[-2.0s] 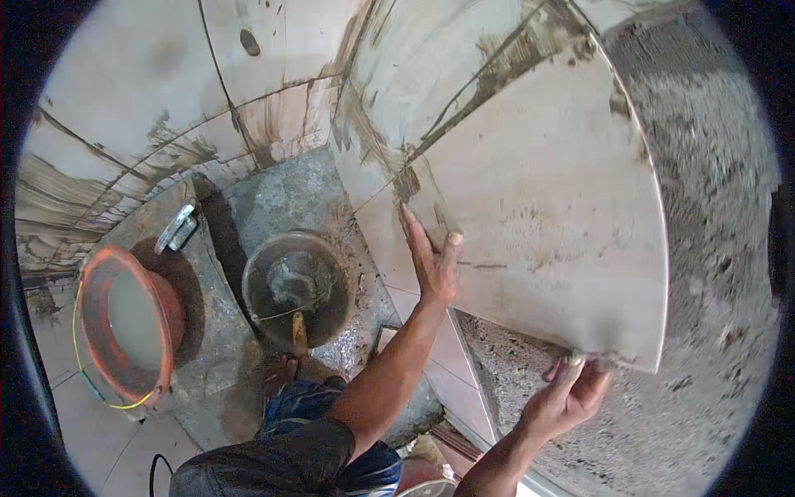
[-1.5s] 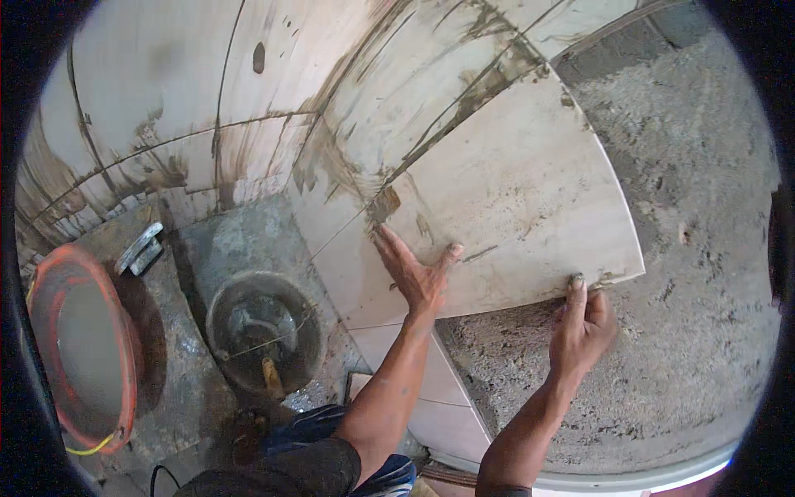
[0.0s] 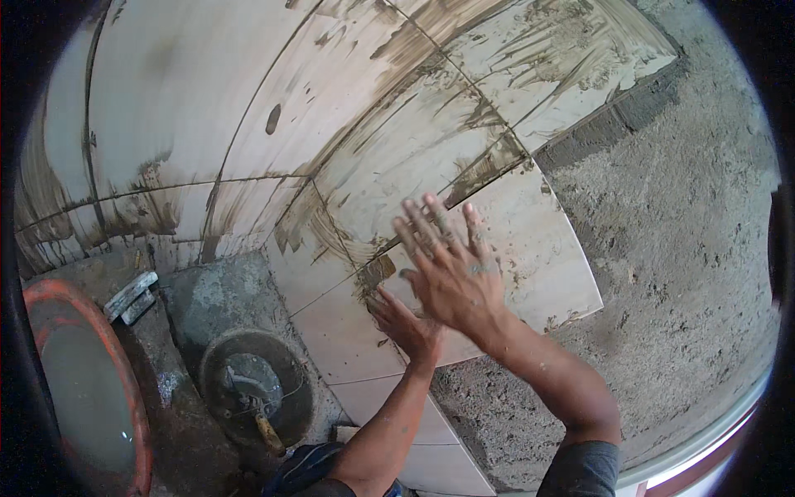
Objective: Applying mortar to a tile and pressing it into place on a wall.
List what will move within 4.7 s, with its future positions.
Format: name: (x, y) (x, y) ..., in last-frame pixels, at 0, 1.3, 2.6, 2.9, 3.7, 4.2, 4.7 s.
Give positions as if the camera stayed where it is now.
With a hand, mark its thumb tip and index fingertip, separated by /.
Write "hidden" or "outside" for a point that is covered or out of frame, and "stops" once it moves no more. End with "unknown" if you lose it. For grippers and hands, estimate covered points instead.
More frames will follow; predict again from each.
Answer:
left hand: (450, 303)/(377, 291) (470, 297)/(387, 288) (427, 290)/(388, 287) (436, 316)/(391, 308) (437, 326)/(386, 324) (424, 322)/(378, 319) (432, 327)/(387, 314)
right hand: (409, 275)/(404, 219) (417, 242)/(415, 185) (395, 259)/(390, 205) (399, 258)/(391, 205) (381, 308)/(363, 253) (389, 295)/(380, 235) (398, 307)/(383, 258)

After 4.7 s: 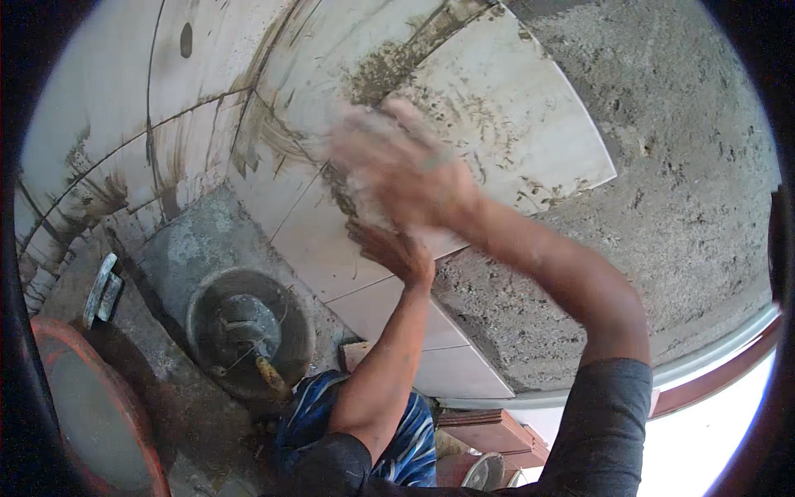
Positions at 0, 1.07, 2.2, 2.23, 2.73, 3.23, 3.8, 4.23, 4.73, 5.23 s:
right hand: (369, 203)/(338, 150) (391, 196)/(370, 152) (373, 206)/(353, 155) (377, 200)/(357, 149) (415, 160)/(409, 98) (454, 127)/(463, 62) (499, 84)/(532, 38) (504, 82)/(516, 37) (513, 81)/(523, 38) (427, 123)/(434, 97)

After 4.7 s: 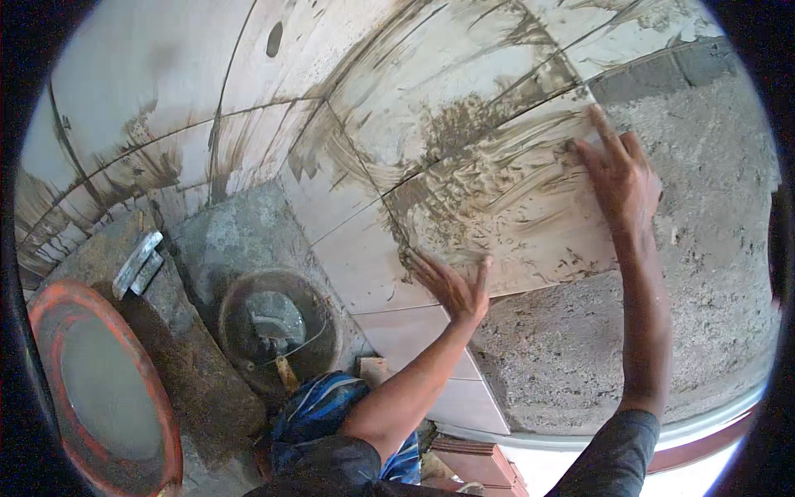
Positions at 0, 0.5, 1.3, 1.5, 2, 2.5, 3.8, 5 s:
left hand: (488, 259)/(414, 254) (475, 264)/(411, 244) (473, 268)/(422, 240) (472, 265)/(418, 242) (476, 261)/(412, 241) (476, 261)/(416, 245) (477, 264)/(455, 255) (393, 276)/(411, 261)
right hand: (573, 149)/(590, 109) (496, 186)/(508, 163) (426, 193)/(435, 188) (424, 175)/(435, 177) (418, 204)/(431, 202) (440, 202)/(453, 200) (455, 245)/(467, 242) (417, 286)/(426, 275)

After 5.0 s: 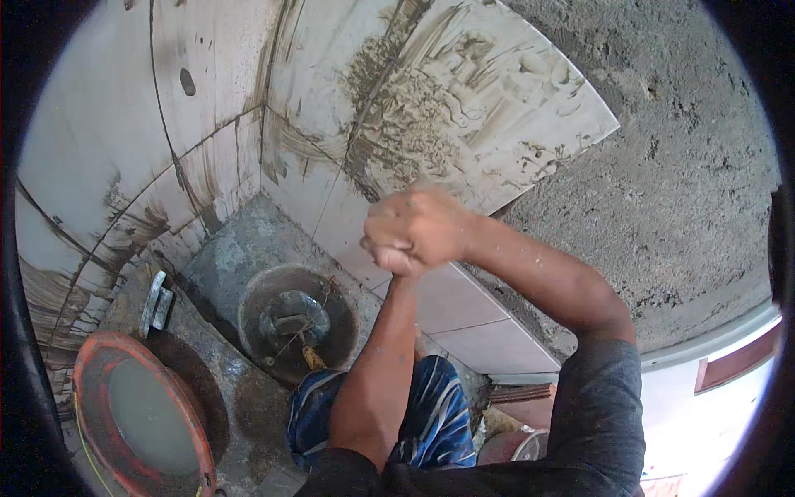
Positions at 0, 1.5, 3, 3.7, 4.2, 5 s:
left hand: (379, 230)/(395, 212) (438, 199)/(409, 204) (449, 199)/(417, 202) (451, 199)/(432, 192) (447, 209)/(424, 211) (439, 209)/(432, 208)
right hand: (397, 231)/(404, 218) (330, 147)/(344, 144) (415, 71)/(467, 79) (324, 210)/(331, 202) (388, 180)/(400, 172) (406, 227)/(418, 217)

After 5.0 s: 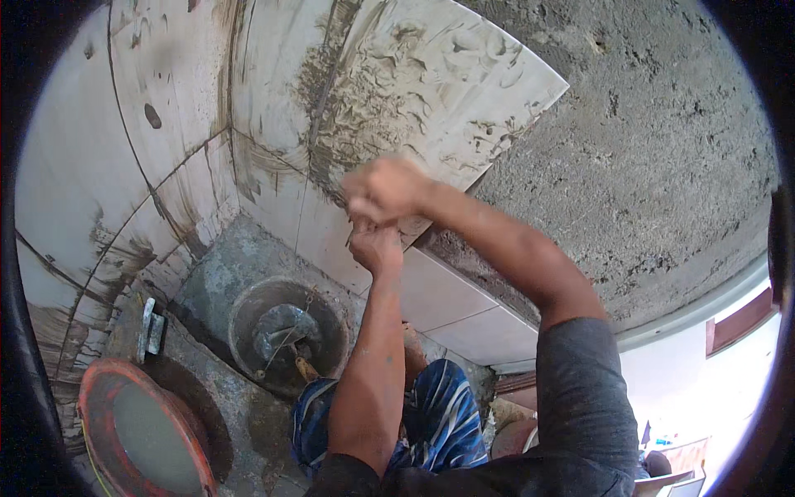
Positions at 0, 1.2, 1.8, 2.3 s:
left hand: (386, 208)/(380, 209) (383, 209)/(365, 202) (394, 199)/(365, 205) (386, 188)/(363, 196)
right hand: (347, 233)/(357, 221) (312, 236)/(315, 226) (442, 16)/outside (435, 34)/(459, 14)

